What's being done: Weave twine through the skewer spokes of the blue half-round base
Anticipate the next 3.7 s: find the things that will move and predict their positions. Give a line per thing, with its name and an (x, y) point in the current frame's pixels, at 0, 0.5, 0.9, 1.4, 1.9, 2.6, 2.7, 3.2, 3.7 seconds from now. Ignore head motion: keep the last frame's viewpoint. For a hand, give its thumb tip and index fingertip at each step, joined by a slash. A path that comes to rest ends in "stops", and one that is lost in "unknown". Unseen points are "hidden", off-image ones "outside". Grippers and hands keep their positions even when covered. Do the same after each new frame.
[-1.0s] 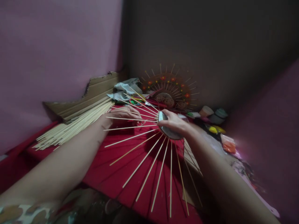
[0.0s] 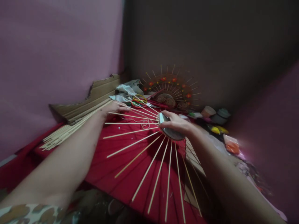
blue half-round base with skewer spokes: (170, 128) (160, 137) (162, 136) (168, 133) (171, 130) (162, 141) (160, 142) (165, 142) (174, 138)
beige twine: (146, 122) (141, 117) (141, 121) (146, 123) (141, 122) (140, 118) (139, 118) (141, 117) (139, 119)
left hand: (131, 111)/(129, 112) (138, 107)/(135, 110) (137, 111)/(141, 109) (140, 128)/(138, 127) (118, 112)/(117, 113) (137, 109)/(135, 111) (138, 108)/(136, 110) (134, 101)/(133, 102) (119, 112)/(117, 113)
right hand: (160, 126)/(159, 118) (147, 136)/(148, 129) (151, 134)/(153, 129) (157, 129)/(159, 127) (160, 126)/(158, 122) (147, 139)/(146, 135) (144, 142)/(145, 139) (150, 140)/(144, 135) (159, 131)/(155, 130)

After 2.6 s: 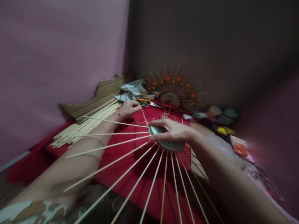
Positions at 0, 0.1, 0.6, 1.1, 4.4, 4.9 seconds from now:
blue half-round base with skewer spokes: (168, 141) (166, 142) (171, 142) (180, 138) (165, 138) (172, 147)
beige twine: (145, 118) (144, 118) (145, 117) (144, 119) hidden (183, 121)
left hand: (142, 109)/(140, 111) (142, 108)/(140, 110) (139, 100)/(138, 102) (124, 111)/(123, 112) unknown
right hand: (152, 139)/(151, 134) (150, 141)/(151, 138) (156, 139)/(149, 134) (164, 131)/(160, 129) (185, 134)/(187, 130) (191, 144)/(188, 135)

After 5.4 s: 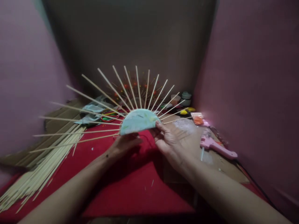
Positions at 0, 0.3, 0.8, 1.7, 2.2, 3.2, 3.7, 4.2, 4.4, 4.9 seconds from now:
blue half-round base with skewer spokes: (139, 121) (125, 125) (124, 126) (125, 124) (120, 121) (114, 118) (114, 117) (128, 124) (127, 123) (135, 128)
beige twine: (139, 124) (141, 125) (146, 126) (147, 138) (149, 129) (149, 124) (150, 123) (151, 123) (148, 126) (149, 127)
right hand: (155, 122)/(157, 118) (144, 131)/(145, 124) (148, 131)/(147, 130) (148, 131)/(150, 132) (161, 125)/(167, 126) (171, 118)/(176, 120) (171, 114)/(178, 122) (156, 131)/(157, 134) (152, 128)/(148, 120) (148, 132)/(150, 134)

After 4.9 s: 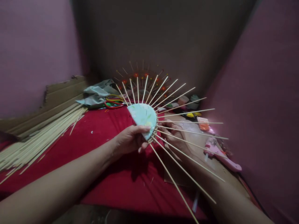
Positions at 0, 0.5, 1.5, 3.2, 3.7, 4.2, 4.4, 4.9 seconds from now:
blue half-round base with skewer spokes: (144, 119) (143, 116) (134, 111) (149, 124) (143, 116) (143, 115) (144, 117) (152, 125)
beige twine: (158, 121) (159, 124) (158, 119) hidden (159, 123) (158, 120) (160, 123) (168, 126)
left hand: (150, 129)/(153, 133) (153, 130)/(153, 134) (146, 123)/(142, 124) (151, 138)/(154, 142) (151, 130)/(150, 136) (149, 130)/(150, 136) (150, 131)/(152, 135) (157, 144)/(162, 141)
right hand: (158, 126)/(158, 128) (160, 125)/(161, 127) (173, 118)/(173, 118) unknown

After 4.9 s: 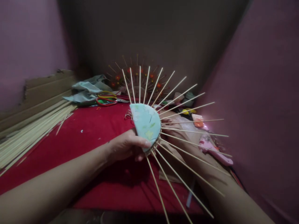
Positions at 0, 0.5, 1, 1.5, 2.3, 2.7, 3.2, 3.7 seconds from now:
blue half-round base with skewer spokes: (146, 124) (140, 121) (135, 117) (134, 116) (130, 113) (127, 111) (130, 113) (132, 117)
beige twine: (162, 124) (156, 122) (152, 118) (153, 117) (154, 115) (154, 115) (153, 115) (152, 117)
left hand: (151, 143)/(157, 140) (146, 133)/(153, 128) (143, 128)/(146, 122) (141, 127)/(145, 122) (137, 122)/(140, 111) (136, 120)/(138, 108) (136, 123)/(139, 116) (138, 126)/(144, 121)
right hand: (156, 122)/(153, 123) (155, 123)/(153, 124) (162, 123)/(162, 121) (163, 118)/(163, 119) (177, 110)/(178, 113) (185, 108)/(184, 110) (185, 110)/(184, 109) (162, 124)/(159, 109)

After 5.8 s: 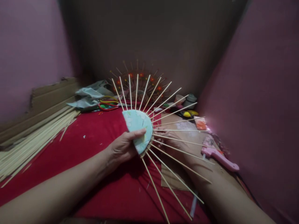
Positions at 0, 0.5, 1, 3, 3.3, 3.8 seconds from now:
blue half-round base with skewer spokes: (139, 129) (134, 124) (134, 124) (134, 127) (134, 127) (139, 130)
beige twine: (154, 125) (153, 122) (153, 119) (155, 123) (155, 118) (154, 121)
left hand: (145, 132)/(149, 127) (143, 128)/(146, 124) (139, 128)/(144, 124) (138, 133)/(144, 127) (138, 132)/(143, 126) (143, 137)/(149, 132)

